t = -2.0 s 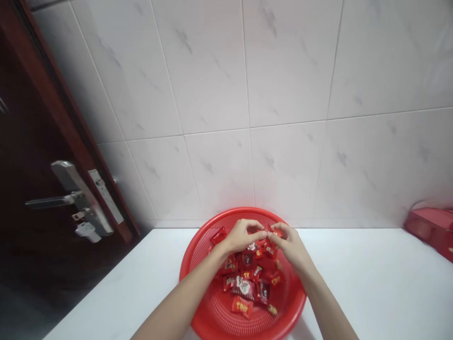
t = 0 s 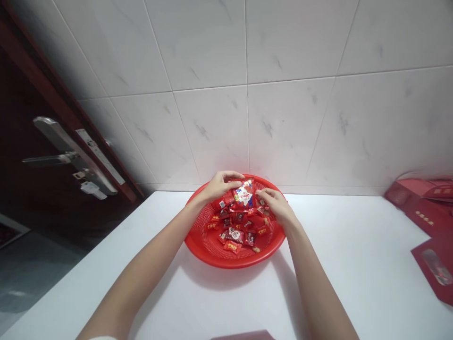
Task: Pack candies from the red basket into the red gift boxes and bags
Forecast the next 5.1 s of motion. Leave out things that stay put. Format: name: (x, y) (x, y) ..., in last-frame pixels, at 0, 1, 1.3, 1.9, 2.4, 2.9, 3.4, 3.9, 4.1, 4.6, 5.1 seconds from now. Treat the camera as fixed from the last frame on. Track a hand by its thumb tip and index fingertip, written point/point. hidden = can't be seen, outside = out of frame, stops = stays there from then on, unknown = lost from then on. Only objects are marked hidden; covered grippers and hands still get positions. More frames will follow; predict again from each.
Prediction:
large red candy packet with colorful print: (243, 194) (258, 190) (261, 190) (262, 191) (262, 193) (262, 194) (269, 189) (275, 186) stops
handful of small red wrapped candies: (261, 200) (270, 206) (272, 209) (272, 208) (271, 208) (272, 209) (272, 205) (268, 199) (267, 196) stops
left hand: (245, 184)/(245, 180) (247, 189)/(248, 192) (239, 213)/(246, 212) (238, 232)/(240, 221) (245, 236)/(252, 222) (244, 238)/(250, 234) (253, 233)/(256, 226) (269, 230)/(269, 224) (274, 222)/(269, 226) (262, 245)/(268, 239) (260, 214)/(256, 215)
right hand: (253, 189)/(258, 198) (258, 182)/(261, 193) (259, 180)/(265, 193) (260, 180)/(262, 192) (260, 181)/(263, 193) (260, 180)/(263, 194) (267, 177)/(263, 184) (274, 176)/(268, 181) stops

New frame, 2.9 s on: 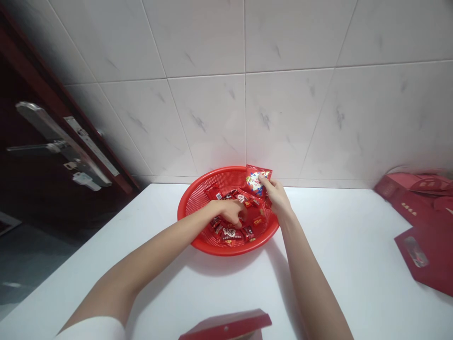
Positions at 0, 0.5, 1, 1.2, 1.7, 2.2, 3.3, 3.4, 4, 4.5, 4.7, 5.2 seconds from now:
red paper gift bag with window: (229, 328) (229, 328) (229, 328) (229, 328) (229, 328) (229, 328) (229, 328) (229, 328) (229, 328) outside outside outside
large red candy packet with colorful print: (257, 181) (264, 177) (269, 175) (269, 174) (269, 174) (269, 174) (248, 257) (246, 284) outside outside outside outside
handful of small red wrapped candies: (267, 200) (267, 196) (264, 191) (263, 188) (262, 188) (262, 188) (285, 289) (286, 300) hidden outside (278, 339) outside
small red-orange wrapped candy: hidden hidden hidden hidden hidden (250, 199) (172, 297) (152, 330) outside outside outside outside
left hand: (239, 228)/(246, 224) (249, 223)/(251, 217) (264, 221)/(264, 215) (268, 213)/(263, 217) (257, 235)/(262, 229) (255, 205)/(252, 206) (180, 278)/(192, 283) (163, 312)/(177, 330) outside outside outside/(220, 326) outside/(218, 323)
right hand: (256, 172)/(259, 185) (263, 169)/(259, 176) (269, 169)/(263, 173) (269, 170)/(262, 172) (270, 169)/(261, 171) (269, 169)/(263, 172) (250, 238)/(242, 234) (246, 267)/(236, 256) unknown

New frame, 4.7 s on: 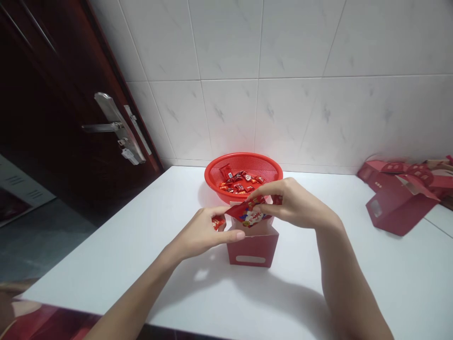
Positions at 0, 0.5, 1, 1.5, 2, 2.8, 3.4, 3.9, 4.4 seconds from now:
red paper gift bag with window: (253, 243) (252, 244) (248, 246) (245, 246) (244, 245) (241, 236) (248, 243) (250, 238) (246, 232)
large red candy packet with colorful print: (250, 214) (246, 222) (245, 220) (246, 215) (243, 226) (238, 216) (245, 227) (248, 230) (242, 217)
handful of small red wrapped candies: (277, 199) (272, 206) (267, 212) (265, 205) hidden hidden hidden hidden hidden
left hand: (245, 234)/(242, 220) (244, 235)/(242, 219) (236, 227)/(239, 223) (229, 217)/(235, 221) (232, 217)/(240, 215) (224, 214)/(236, 208) (231, 225)/(242, 226) (232, 230)/(241, 227) (233, 213)/(242, 217)
right hand: (256, 207)/(247, 210) (265, 215)/(258, 221) (259, 214)/(262, 221) (264, 209)/(264, 211) (263, 221)/(259, 228) (253, 208)/(244, 214) (258, 220)/(258, 232) (264, 222)/(262, 232) (256, 211)/(253, 215)

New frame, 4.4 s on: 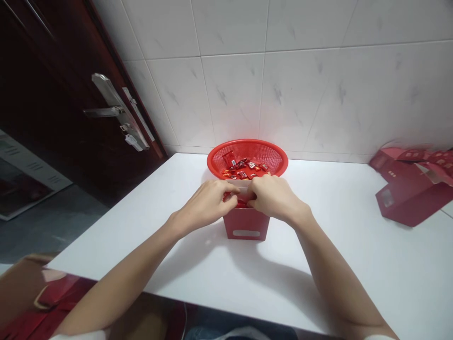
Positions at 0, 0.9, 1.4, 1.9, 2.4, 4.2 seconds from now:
red paper gift bag with window: (246, 217) (250, 210) (250, 209) stops
handful of small red wrapped candies: hidden (265, 173) (263, 174) (260, 179) (261, 171) (280, 167)
small red-orange wrapped candy: hidden hidden (243, 181) (239, 193) (245, 174) hidden
left hand: (233, 198)/(243, 203) (241, 194)/(247, 202) (248, 190)/(242, 193) (244, 185)/(245, 194) (252, 181)/(255, 165) (255, 207)/(255, 203)
right hand: (257, 198)/(254, 201) (256, 179)/(251, 180) (259, 180)/(252, 177) (255, 180)/(255, 177) (253, 170)/(253, 159) (275, 157)/(271, 153)

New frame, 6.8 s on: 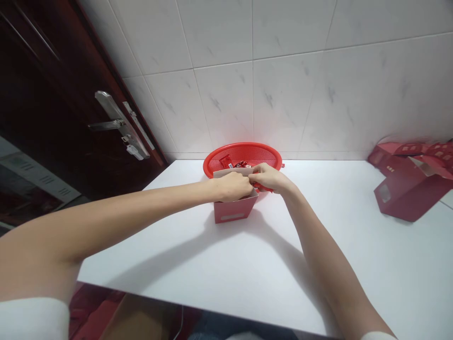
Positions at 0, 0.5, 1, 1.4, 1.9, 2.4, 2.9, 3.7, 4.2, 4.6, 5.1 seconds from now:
red paper gift bag with window: (234, 202) (234, 203) (233, 205) (231, 206) (228, 202) (228, 209) (228, 208) (232, 206) (231, 205) (231, 201) (238, 203)
large red candy packet with colorful print: hidden (240, 193) hidden hidden hidden (228, 209) hidden hidden hidden hidden hidden
handful of small red wrapped candies: (262, 187) (259, 188) (257, 191) (256, 190) (249, 170) (233, 176) (230, 178) (227, 187) hidden hidden hidden
right hand: (252, 184)/(257, 182) (250, 182)/(254, 182) (244, 182)/(250, 181) (243, 184)/(251, 183) (242, 144)/(244, 163) (216, 166)/(229, 182) (218, 173)/(227, 184) (233, 184)/(220, 187) (233, 174)/(229, 177) (235, 182)/(240, 170) (244, 179)/(243, 179)

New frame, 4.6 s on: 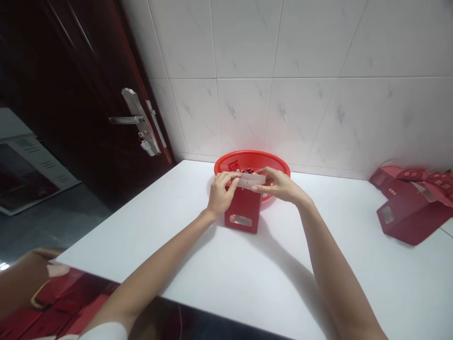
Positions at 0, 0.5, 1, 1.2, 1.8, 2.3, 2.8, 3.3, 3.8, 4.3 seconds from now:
red paper gift bag with window: (243, 205) (250, 208) (252, 216) (256, 228) (256, 236) (257, 240) (257, 228) (279, 219) (382, 208) (390, 209)
left hand: (238, 177)/(241, 178) (243, 189)/(243, 181) (244, 198)/(245, 192) (248, 204)/(249, 193) (246, 206)/(249, 205) (246, 204)/(247, 199) (246, 203)/(240, 213) (245, 201)/(246, 196) (247, 206)/(249, 205) (248, 209)/(251, 210)
right hand: (250, 188)/(254, 177) (260, 185)/(257, 185) (266, 196)/(262, 191) (267, 201)/(264, 196) (269, 203)/(264, 201) (267, 205)/(266, 204) (271, 204)/(270, 210) (295, 198)/(297, 208) (399, 198)/(394, 201) (413, 203)/(415, 202)

